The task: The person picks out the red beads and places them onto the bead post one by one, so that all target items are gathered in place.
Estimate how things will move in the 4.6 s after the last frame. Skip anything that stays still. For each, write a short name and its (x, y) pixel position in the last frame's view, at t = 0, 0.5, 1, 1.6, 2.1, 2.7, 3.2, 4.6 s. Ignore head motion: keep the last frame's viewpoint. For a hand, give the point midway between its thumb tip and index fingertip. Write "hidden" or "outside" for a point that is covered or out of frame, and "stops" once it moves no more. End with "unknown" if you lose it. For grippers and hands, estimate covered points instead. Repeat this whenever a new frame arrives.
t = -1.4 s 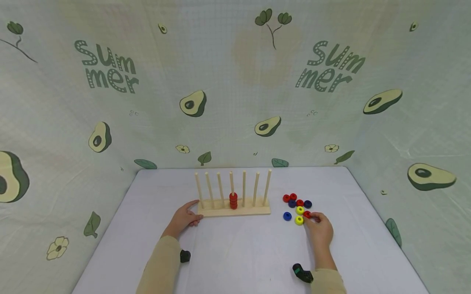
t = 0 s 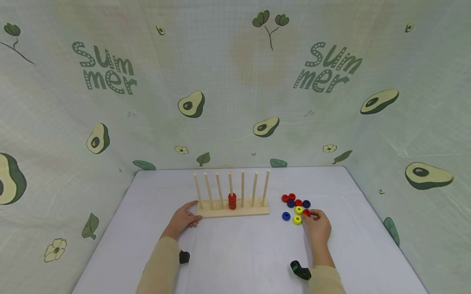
red bead: (306, 212) (303, 208) (297, 204) (290, 199) (279, 192) (266, 186) (255, 180) (235, 171)
right hand: (310, 216) (307, 211) (299, 206) (291, 201) (280, 194) (266, 188) (255, 183) (234, 174)

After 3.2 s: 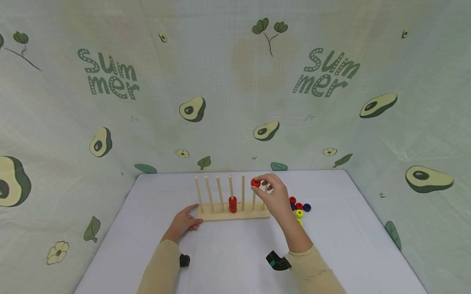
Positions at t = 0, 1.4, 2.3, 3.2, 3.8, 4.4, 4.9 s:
red bead: (255, 183) (235, 174) (231, 173) (230, 174) (230, 176) (229, 176) (232, 195)
right hand: (255, 185) (234, 176) (229, 174) (228, 176) stops

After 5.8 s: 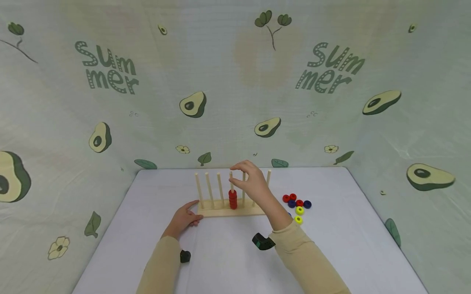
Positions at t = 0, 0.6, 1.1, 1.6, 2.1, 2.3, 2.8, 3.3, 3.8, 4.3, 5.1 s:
right hand: (230, 176) (242, 179) (260, 183) (274, 187) (283, 192) (287, 194) (296, 196) (299, 198) (302, 201) stops

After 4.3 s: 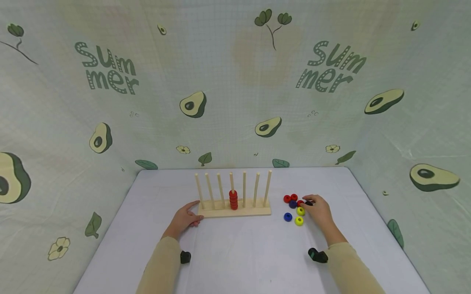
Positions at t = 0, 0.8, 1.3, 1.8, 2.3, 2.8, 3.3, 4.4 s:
red bead: (300, 203) (301, 203) (301, 203) (301, 202) (301, 203) (302, 203) (300, 200) (291, 197)
right hand: (306, 204) (305, 204) (304, 205) (304, 205) (304, 205) (303, 206) (302, 203) (289, 200)

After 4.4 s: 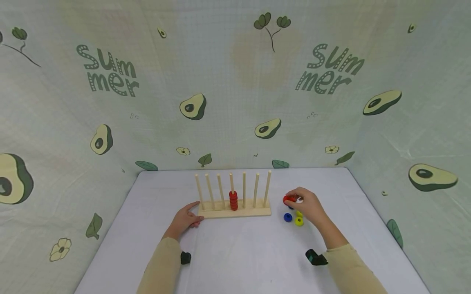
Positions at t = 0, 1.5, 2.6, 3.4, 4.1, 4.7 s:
red bead: (290, 198) (267, 191) (250, 180) (240, 175) (234, 173) (232, 172)
right hand: (288, 201) (267, 194) (249, 182) (238, 178) (231, 175) (230, 173)

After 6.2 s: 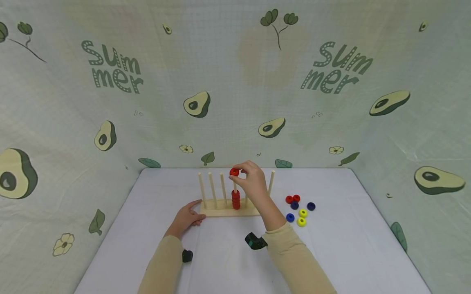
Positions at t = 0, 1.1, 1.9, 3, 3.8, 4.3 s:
red bead: (234, 172) (234, 174) (234, 174) (236, 189) stops
right hand: (232, 174) (231, 176) (231, 176) (232, 177) (238, 182) (252, 187)

